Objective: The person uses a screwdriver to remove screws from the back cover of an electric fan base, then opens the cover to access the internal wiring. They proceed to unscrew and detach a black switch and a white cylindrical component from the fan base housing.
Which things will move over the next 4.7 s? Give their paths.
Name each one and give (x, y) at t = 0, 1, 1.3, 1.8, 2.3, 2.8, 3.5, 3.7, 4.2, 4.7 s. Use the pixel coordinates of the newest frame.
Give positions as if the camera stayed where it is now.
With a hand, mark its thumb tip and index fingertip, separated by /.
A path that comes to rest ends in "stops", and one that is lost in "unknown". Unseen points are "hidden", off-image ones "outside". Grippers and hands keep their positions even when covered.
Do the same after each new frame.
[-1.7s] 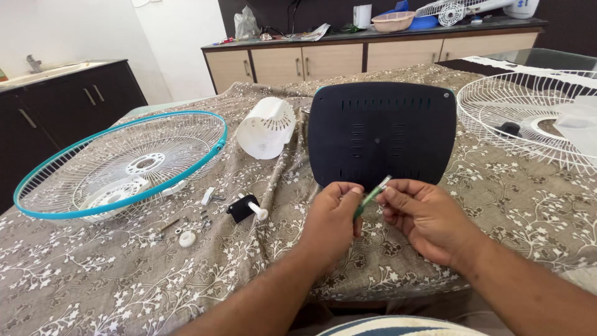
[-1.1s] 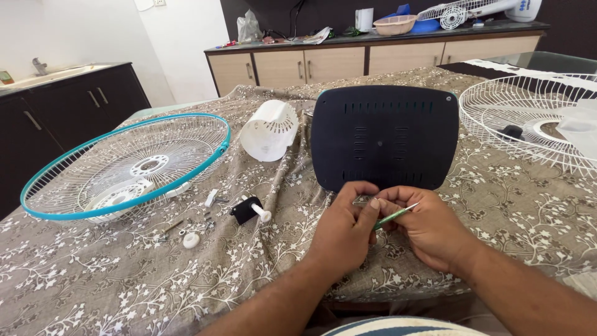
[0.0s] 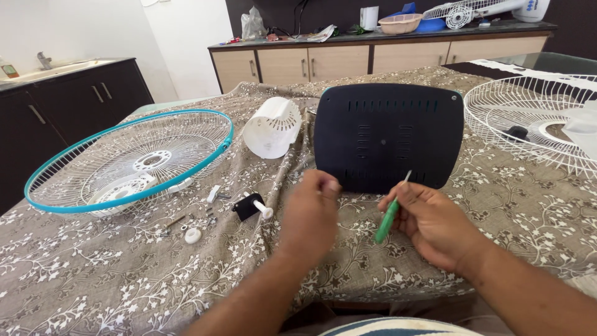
green-handled screwdriver: (391, 211) (412, 209) (411, 205) (460, 178) (472, 134) (469, 128) (467, 106) (474, 104) (475, 99) (473, 96)
left hand: (333, 181)/(330, 185) (191, 218)/(192, 217) (193, 209)/(183, 202) (365, 146)/(353, 114) (429, 145)/(433, 72) (432, 148)/(432, 77) stops
right hand: (401, 185)/(390, 201) (407, 180)/(397, 184) (407, 175)/(397, 183) (462, 161)/(434, 161) (475, 117)/(452, 125) (473, 114)/(451, 123) (474, 106)/(474, 114) (478, 118)/(477, 111) (490, 87)/(494, 86) (492, 86)/(511, 74)

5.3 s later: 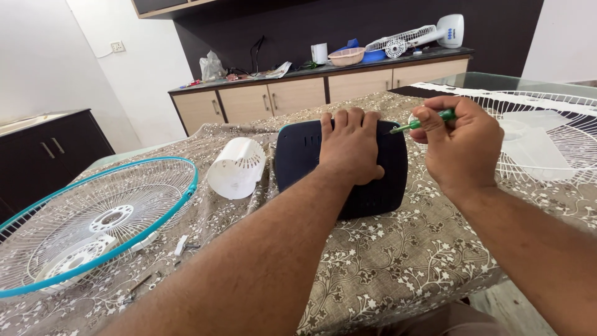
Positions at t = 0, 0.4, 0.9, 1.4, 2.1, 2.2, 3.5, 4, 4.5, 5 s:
green-handled screwdriver: (420, 123) (425, 132) (433, 137) (416, 132) (417, 123) (414, 123) (413, 124) (418, 122) (410, 118) (414, 117)
right hand: (418, 111)/(423, 111) (428, 134)/(430, 128) (436, 139)/(435, 134) (427, 118)/(437, 132) (392, 131)/(404, 125) (388, 131)/(396, 121) (407, 125)/(416, 109) (417, 119)/(430, 106) (417, 110)/(424, 104) (418, 106)/(426, 99)

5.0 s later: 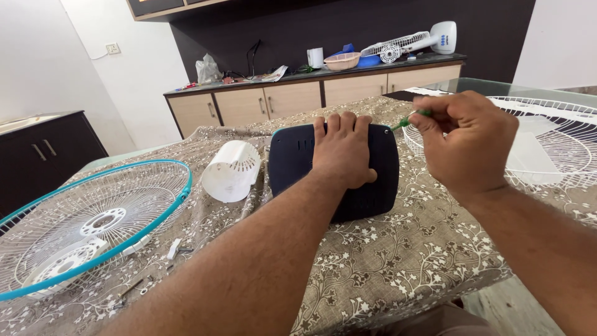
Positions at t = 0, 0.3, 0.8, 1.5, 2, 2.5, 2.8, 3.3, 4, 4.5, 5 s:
green-handled screwdriver: (407, 121) (407, 123) (402, 126) (416, 123) (406, 122) (401, 121) (396, 139) (404, 222) stops
right hand: (410, 111)/(418, 104) (397, 127)/(412, 115) (409, 122)/(410, 112) (403, 122)/(422, 116) (407, 120)/(412, 111) (414, 114)/(416, 111) (404, 125)/(402, 133) (365, 202)/(370, 169) (386, 142)/(393, 140) (380, 133)/(387, 138) (379, 135)/(390, 134)

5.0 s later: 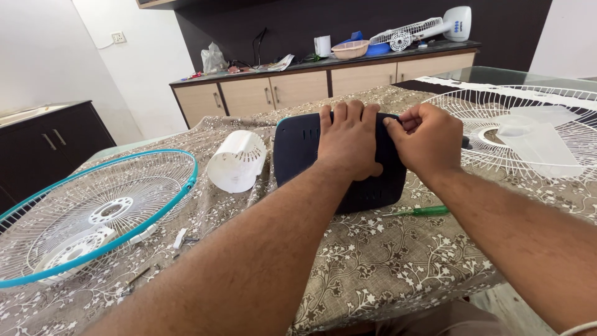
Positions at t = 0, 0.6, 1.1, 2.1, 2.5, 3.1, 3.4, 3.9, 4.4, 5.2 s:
small silver screw: (394, 119) (394, 119) (394, 120) (395, 119) (395, 120) (393, 121) (394, 124) (356, 167) (299, 226) hidden
left hand: (377, 171)/(373, 105) (376, 172)/(374, 105) (376, 171)/(374, 105) (377, 173)/(375, 106) (378, 173)/(374, 105) (378, 173)/(374, 105) (377, 173)/(374, 105) (351, 169)/(356, 157) (298, 228)/(297, 226) (189, 239)/(178, 231)
right hand: (390, 123)/(401, 122) (390, 121)/(400, 126) (389, 125)/(399, 123) (392, 123)/(398, 122) (394, 124)/(401, 128) (389, 126)/(396, 124) (394, 127)/(396, 128) (365, 166)/(357, 173) (320, 236)/(323, 243) (328, 234)/(332, 230)

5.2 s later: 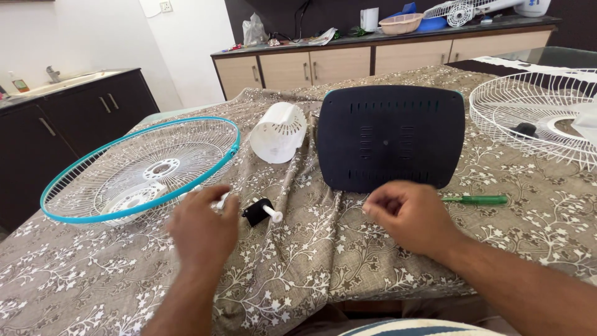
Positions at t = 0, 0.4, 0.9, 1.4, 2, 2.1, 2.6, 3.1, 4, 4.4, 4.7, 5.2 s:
black vented base cover: (389, 140) (385, 141) (390, 135) (391, 143) (389, 141) (388, 142) (386, 141) (407, 160) (396, 228) (354, 197) (338, 202) (255, 186)
left hand: (236, 199)/(226, 190) (336, 125)/(314, 106) (365, 109)/(340, 82) (364, 118)/(343, 88) (367, 128)/(357, 80) (368, 123)/(356, 83) (369, 136)/(356, 84) (365, 153)/(357, 128) (325, 215)/(334, 210) (295, 187)/(265, 148) (273, 194)/(307, 205) (220, 208)/(224, 203)
right hand: (368, 208)/(372, 206) (435, 107)/(463, 90) (421, 100)/(425, 84) (404, 110)/(425, 94) (372, 123)/(378, 82) (372, 121)/(378, 85) (369, 116)/(376, 83) (444, 76)/(437, 104) (426, 190)/(425, 204) (420, 190)/(402, 204) (414, 190)/(398, 195) (405, 183)/(395, 195)

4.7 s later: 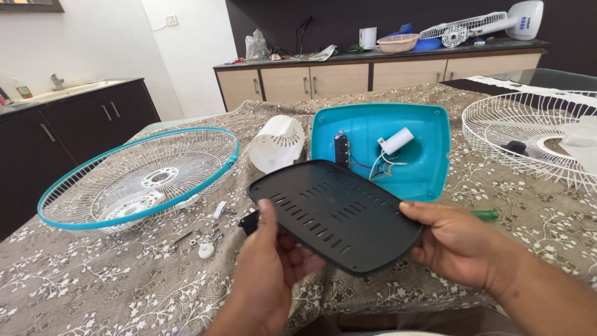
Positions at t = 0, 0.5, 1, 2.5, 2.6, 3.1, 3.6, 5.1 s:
green-handled screwdriver: (483, 216) (483, 216) hidden (439, 207) (425, 199) (395, 195) (412, 207) (434, 208)
black vented base cover: (334, 215) (254, 198) (171, 162) (170, 182) stops
teal fan base housing: (381, 151) (381, 151) (381, 151) (381, 151) (381, 151) (381, 151) (381, 151) (407, 151)
left hand: (271, 206)/(304, 217) (219, 219)/(222, 214) (160, 159)/(169, 165) (317, 171)/(314, 170) (331, 168)/(330, 172) (395, 198)/(403, 201) (411, 198)/(417, 209) (367, 190)/(340, 166)
right hand: (408, 204)/(392, 208) (399, 196)/(390, 207) (432, 195)/(430, 201) (444, 217)/(448, 209) (437, 213)/(439, 205) (393, 216)/(392, 222) (415, 207)/(405, 222) (434, 197)/(427, 207)

